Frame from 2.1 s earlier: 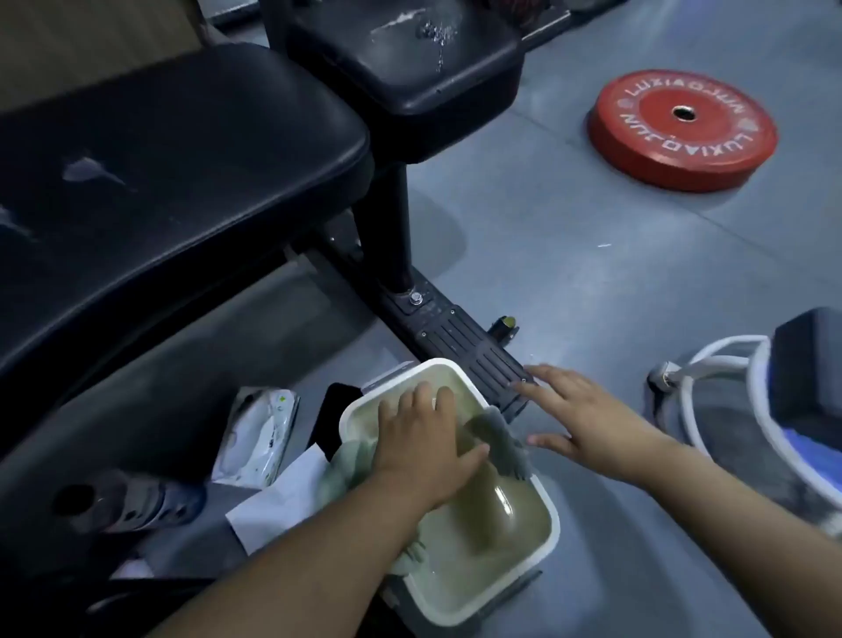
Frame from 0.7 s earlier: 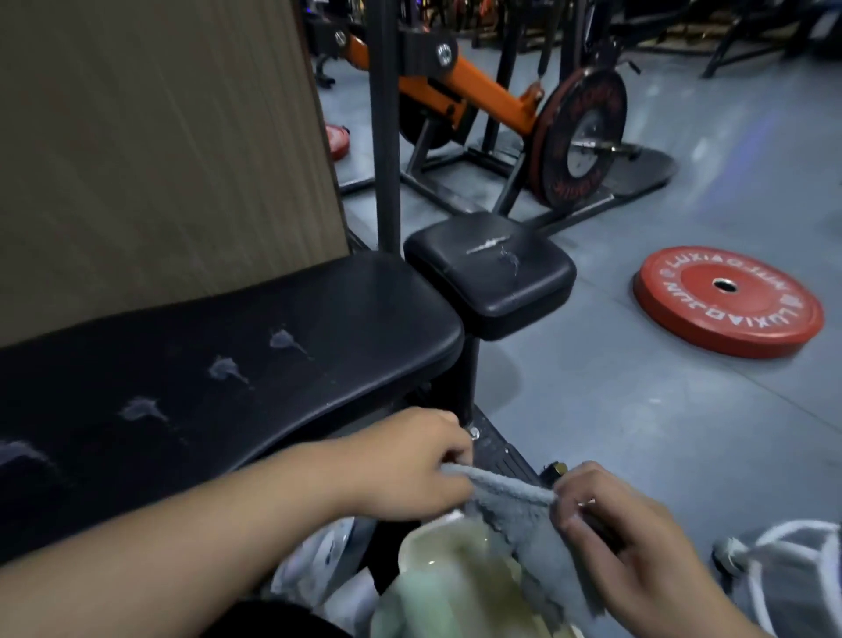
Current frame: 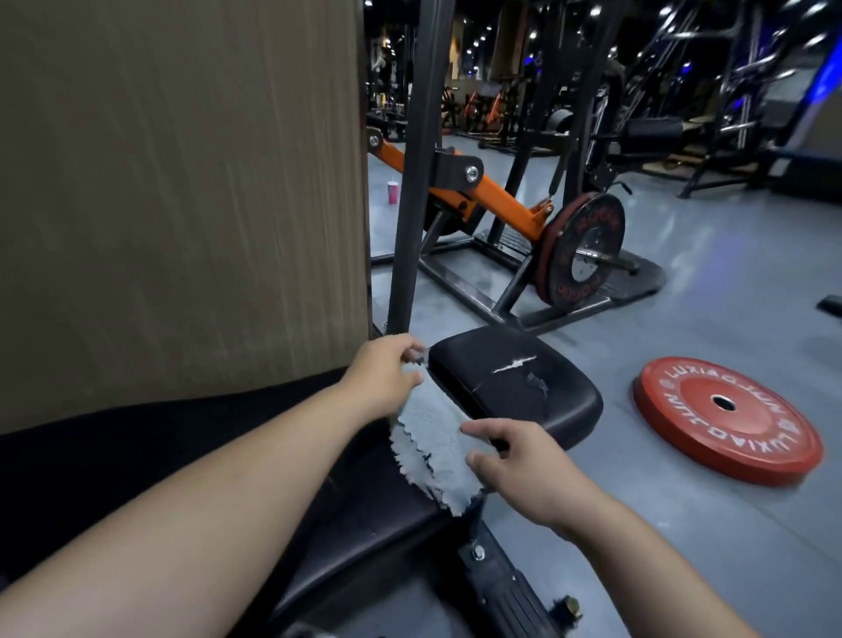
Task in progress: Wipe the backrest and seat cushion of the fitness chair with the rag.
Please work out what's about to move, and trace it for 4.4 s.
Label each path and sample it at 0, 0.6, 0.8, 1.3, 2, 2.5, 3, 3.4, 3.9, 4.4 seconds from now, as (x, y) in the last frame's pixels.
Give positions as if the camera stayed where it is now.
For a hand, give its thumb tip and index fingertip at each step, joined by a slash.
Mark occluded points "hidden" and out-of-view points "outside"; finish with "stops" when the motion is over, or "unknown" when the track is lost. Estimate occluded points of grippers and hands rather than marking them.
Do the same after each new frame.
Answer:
light gray rag: (434, 445) (414, 431) (399, 414) (495, 409) (470, 370) (494, 406) (540, 379) (450, 355) (489, 336) (508, 392)
left hand: (421, 372)/(424, 349) (411, 482)/(367, 396) (412, 484)/(370, 396) (446, 439)/(392, 383) (460, 457)/(412, 382) stops
right hand: (469, 451)/(461, 420) (405, 423)/(411, 379) (394, 396)/(393, 366) (517, 410)/(511, 375) (456, 380)/(461, 346) (492, 436)/(491, 384) (529, 395)/(538, 360) (442, 366)/(451, 338) (491, 340)/(487, 325) (521, 400)/(510, 385)

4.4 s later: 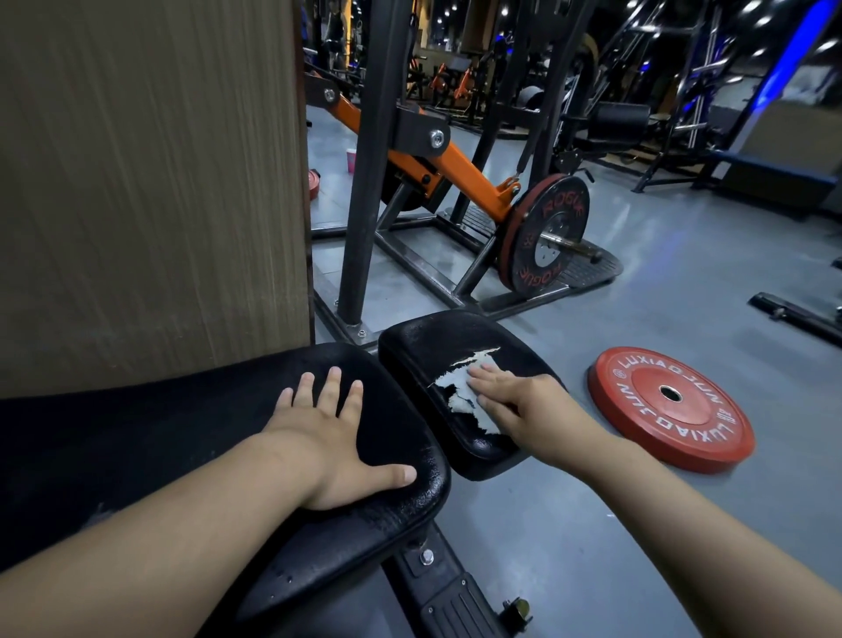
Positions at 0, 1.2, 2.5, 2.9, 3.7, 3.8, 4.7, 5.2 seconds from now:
light gray rag: (470, 391) (463, 312) (513, 399) (528, 389) (455, 410) (445, 403) (530, 383) (424, 399)
left hand: (416, 470)/(359, 378) (415, 470)/(360, 376) (426, 469)/(365, 381) (422, 469)/(363, 380) (415, 468)/(359, 380) (416, 467)/(359, 379) (414, 467)/(358, 376) (401, 450)/(348, 374)
right hand: (483, 400)/(471, 382) (466, 313)/(458, 309) (522, 425)/(501, 390) (542, 407)/(520, 373) (453, 459)/(434, 407) (443, 445)/(422, 399) (531, 404)/(514, 368) (430, 390)/(412, 374)

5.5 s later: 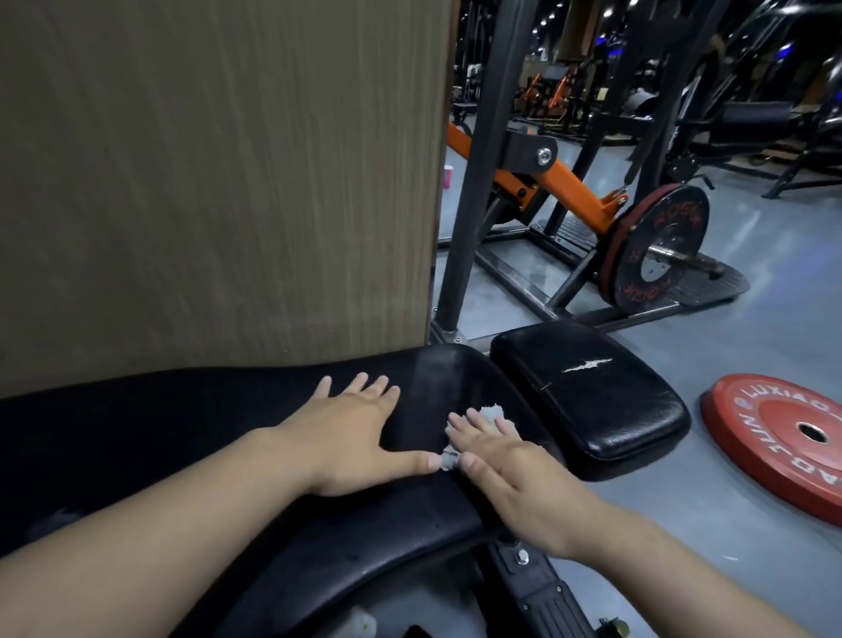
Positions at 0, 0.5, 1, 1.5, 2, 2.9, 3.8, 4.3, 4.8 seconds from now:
light gray rag: (474, 434) (459, 452) (414, 351) (417, 433) (415, 485) (328, 398) (279, 437) (278, 391) (202, 603)
left hand: (440, 461)/(398, 381) (386, 525)/(350, 392) (385, 526)/(352, 394) (387, 527)/(347, 393) (306, 531)/(268, 392) (279, 577)/(259, 410) (170, 621)/(169, 429) (172, 622)/(169, 433) outside/(130, 463)
right hand: (464, 449)/(441, 418) (469, 473)/(460, 411) (412, 350)/(426, 325) (421, 449)/(428, 396) (405, 528)/(412, 451) (320, 422)/(330, 378) (265, 467)/(284, 410) (258, 419)/(284, 369) outside/(218, 580)

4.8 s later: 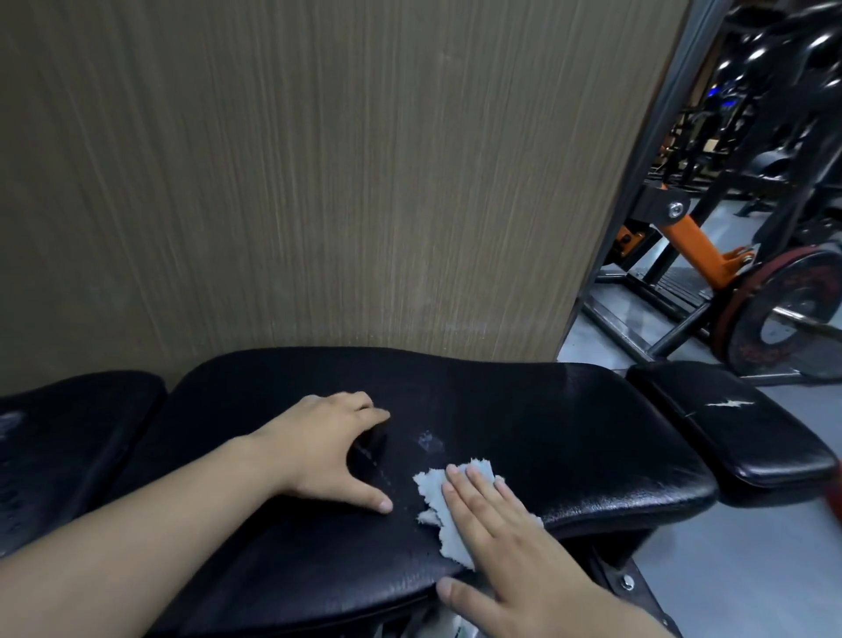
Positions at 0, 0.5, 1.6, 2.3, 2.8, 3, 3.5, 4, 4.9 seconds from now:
light gray rag: (457, 506) (422, 401) (363, 526) (355, 357) (290, 551) (280, 536) (312, 357) (250, 470) (273, 362)
left hand: (396, 506)/(390, 404) (346, 514)/(330, 394) (251, 515)/(241, 387) (248, 528)/(241, 398) (244, 529)/(235, 398) (226, 525)/(221, 392) (204, 523)/(203, 394) (198, 521)/(187, 401) (148, 507)/(160, 418)
right hand: (436, 571)/(450, 499) (412, 425)/(421, 383) (360, 587)/(350, 493) (343, 373)/(358, 344) (281, 635)/(270, 518) (287, 589)/(269, 500) (308, 365)/(316, 343) (248, 512)/(242, 442) (275, 374)/(278, 348)

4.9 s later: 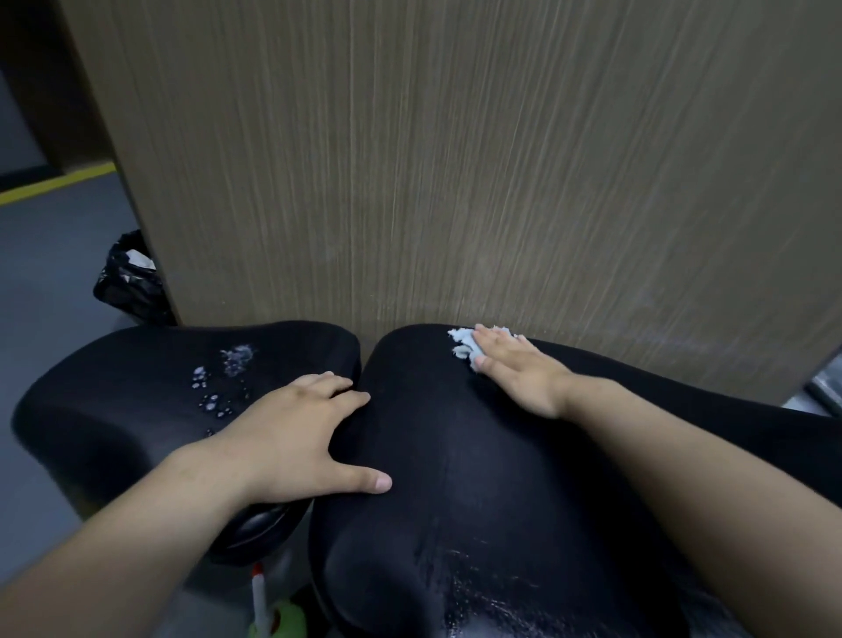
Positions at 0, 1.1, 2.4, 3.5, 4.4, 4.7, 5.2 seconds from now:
light gray rag: (472, 345) (404, 521) (356, 569) (389, 347) (517, 340) (575, 352) (713, 397)
left hand: (389, 484)/(375, 383) (365, 467)/(361, 386) (309, 415)/(340, 389) (354, 378)/(358, 362) (544, 423)/(515, 375) (623, 446)/(588, 394) (802, 508)/(757, 444)
right hand: (478, 358)/(474, 330) (418, 571)/(387, 485) (373, 624)/(344, 524) (389, 359)/(383, 329) (521, 343)/(519, 332) (582, 356)/(579, 350) (727, 404)/(717, 396)

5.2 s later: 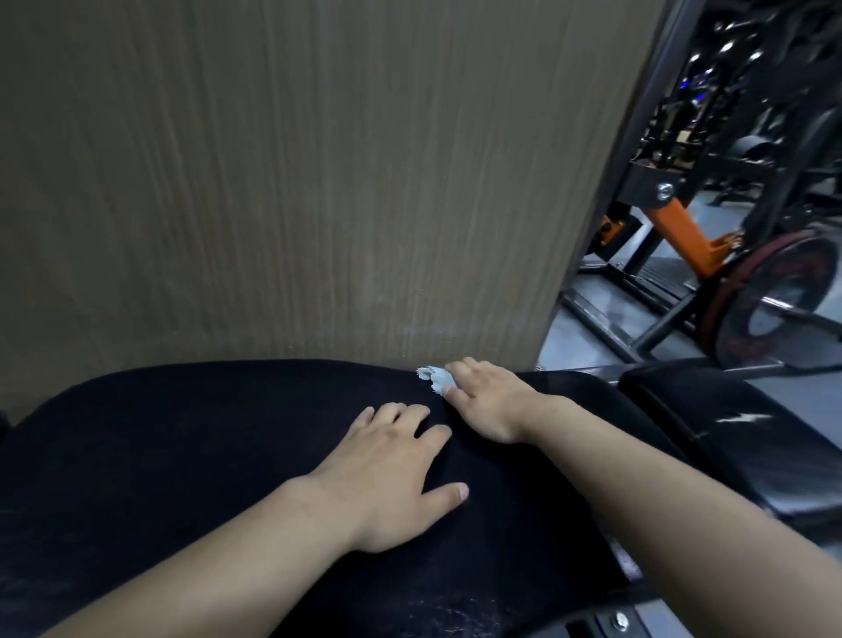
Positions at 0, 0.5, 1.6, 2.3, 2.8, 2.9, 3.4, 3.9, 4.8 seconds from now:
light gray rag: (439, 379) (546, 374) (719, 555) (664, 544) (516, 572) (499, 579) outside outside outside
left hand: (467, 483)/(452, 421) (526, 533)/(495, 428) (540, 537)/(496, 434) (535, 530)/(496, 432) (357, 524)/(345, 441) (295, 539)/(291, 450) (81, 613)/(119, 500) outside outside
right hand: (444, 384)/(449, 376) (553, 376)/(549, 371) (767, 619)/(729, 505) (663, 582)/(637, 497) (516, 626)/(490, 527) (498, 635)/(472, 531) outside outside outside

